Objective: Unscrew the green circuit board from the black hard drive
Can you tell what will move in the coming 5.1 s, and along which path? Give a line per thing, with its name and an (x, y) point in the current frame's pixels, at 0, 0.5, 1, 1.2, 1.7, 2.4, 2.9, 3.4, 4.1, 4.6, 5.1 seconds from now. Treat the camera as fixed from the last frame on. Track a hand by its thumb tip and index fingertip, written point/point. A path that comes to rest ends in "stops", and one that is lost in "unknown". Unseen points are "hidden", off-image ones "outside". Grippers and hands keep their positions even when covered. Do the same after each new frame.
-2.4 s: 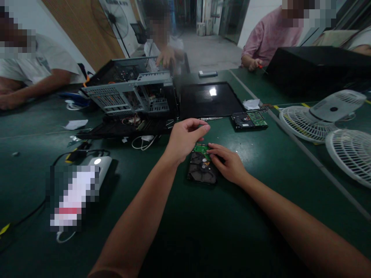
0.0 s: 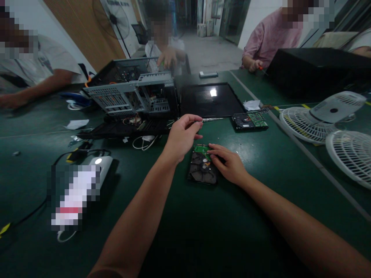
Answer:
left hand: (202, 123)/(204, 120) (206, 126)/(206, 121) (200, 123)/(206, 122) (209, 125)/(208, 124) (205, 125)/(203, 123) (206, 123)/(206, 123) (203, 124)/(201, 119) (200, 125)/(202, 122) (203, 128)/(203, 121) (201, 128)/(201, 120) (193, 118)/(194, 117)
right hand: (213, 157)/(207, 153) (213, 157)/(207, 153) (214, 157)/(207, 152) (213, 157)/(207, 153) (213, 157)/(207, 152) (213, 157)/(207, 153) (213, 157)/(206, 153) (213, 157)/(207, 152) (213, 157)/(207, 152) (213, 157)/(208, 151) (214, 153)/(213, 143)

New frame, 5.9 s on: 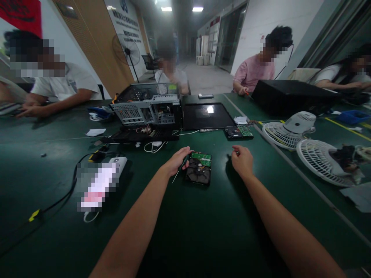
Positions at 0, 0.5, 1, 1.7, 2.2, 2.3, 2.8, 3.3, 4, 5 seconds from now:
left hand: (190, 147)/(193, 150) (185, 151)/(187, 152) (188, 155)/(188, 152) (184, 156)/(186, 150) stops
right hand: (234, 152)/(231, 147) (230, 156)/(229, 156) (229, 156)/(229, 156) (232, 153)/(232, 154) (225, 157)/(226, 159) (225, 158)/(226, 159) (221, 160)/(221, 160) (222, 160)/(219, 157) (222, 159)/(224, 159) (203, 157)/(201, 158)

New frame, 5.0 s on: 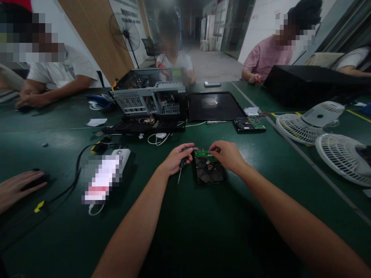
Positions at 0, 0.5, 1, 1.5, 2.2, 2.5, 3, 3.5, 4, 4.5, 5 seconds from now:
black hard drive with green circuit board: (208, 167) (208, 167) (208, 167) (208, 167) (208, 167) (208, 167) (208, 166) (209, 164) (211, 160) (211, 157) (212, 156)
screwdriver with dark green handle: (182, 166) (182, 166) (182, 166) (182, 166) (181, 165) (181, 166) (182, 166) (182, 166) (182, 164) (187, 158) (194, 129)
left hand: (192, 149)/(194, 144) (192, 149)/(194, 144) (192, 149)/(194, 144) (193, 149)/(195, 144) (192, 149)/(194, 145) (192, 149)/(194, 144) (192, 149)/(194, 145) (192, 149)/(194, 145) (190, 147)/(191, 145) (189, 152)/(191, 139) (199, 125)/(194, 111)
right hand: (213, 151)/(210, 152) (211, 149)/(209, 149) (212, 148)/(209, 149) (212, 149)/(208, 150) (242, 164)/(239, 164) (239, 165)/(237, 171) (199, 174)/(213, 151) (202, 175)/(204, 155) (211, 171)/(206, 154) (212, 170)/(205, 153) (213, 168)/(205, 153)

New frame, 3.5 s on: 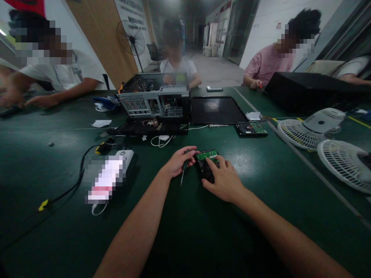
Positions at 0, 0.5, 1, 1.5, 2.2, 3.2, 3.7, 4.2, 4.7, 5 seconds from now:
black hard drive with green circuit board: (211, 167) (213, 163) (213, 161) stops
screwdriver with dark green handle: (184, 168) (184, 167) (190, 161) (198, 133) (201, 136) (202, 138) (205, 138) stops
left hand: (195, 152)/(197, 148) (193, 150)/(194, 148) (192, 155)/(194, 142) (203, 129)/(198, 115) (202, 136)/(207, 127) (203, 133)/(208, 124) (204, 132)/(210, 129) (208, 135)/(210, 128) (206, 133)/(212, 128) (209, 134)/(208, 132)
right hand: (204, 178)/(206, 158) (213, 175)/(208, 157) (214, 173)/(207, 156) (215, 172)/(207, 156) (215, 171)/(207, 156) (216, 173)/(207, 156) (212, 171)/(206, 156) stops

